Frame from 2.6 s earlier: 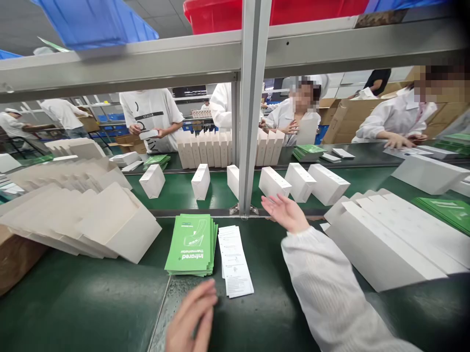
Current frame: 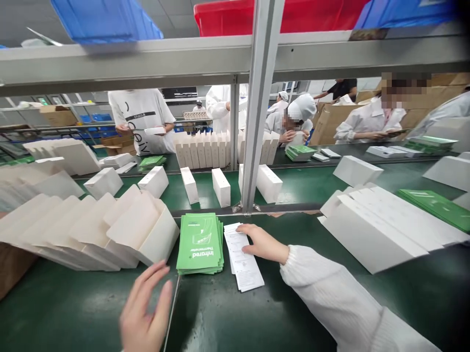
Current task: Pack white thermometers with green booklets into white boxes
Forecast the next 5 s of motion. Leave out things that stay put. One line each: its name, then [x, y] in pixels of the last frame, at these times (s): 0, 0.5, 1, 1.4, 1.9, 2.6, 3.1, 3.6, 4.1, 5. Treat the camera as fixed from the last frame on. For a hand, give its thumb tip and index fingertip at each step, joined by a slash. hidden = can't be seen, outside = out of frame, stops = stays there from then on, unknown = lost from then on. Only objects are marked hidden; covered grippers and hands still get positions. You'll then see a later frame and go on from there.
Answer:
white printed leaflet: [245, 257] [245, 257] [245, 257] [244, 256] [245, 261] [238, 250] [234, 243] stops
right hand: [246, 249]/[236, 231] [244, 253]/[237, 232] [248, 243]/[243, 234] [247, 237]/[243, 239] [246, 238]/[239, 232] [177, 209]/[175, 205] [208, 224]/[200, 218] unknown

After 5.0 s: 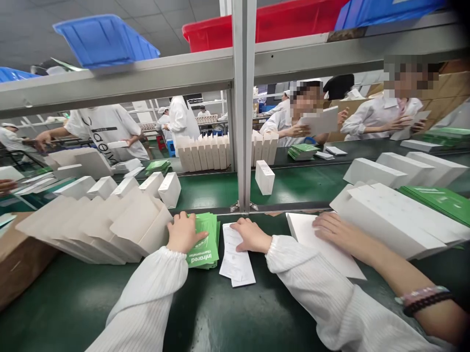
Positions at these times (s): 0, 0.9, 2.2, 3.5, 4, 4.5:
green thermometer booklet: [201, 240] [197, 236] [220, 294] [230, 280] [246, 264] [255, 258]
white printed leaflet: [238, 255] [238, 254] [237, 246] [275, 277] [279, 284] [283, 281]
left hand: [206, 232]/[195, 220] [212, 260]/[211, 242] [212, 296]/[217, 273] [216, 278]/[219, 260] [240, 257]/[242, 248] [251, 249]/[254, 243]
right hand: [242, 252]/[234, 229] [246, 239]/[242, 231] [244, 241]/[244, 226] [273, 234]/[278, 244] [269, 250]/[275, 254] [281, 247]/[284, 252]

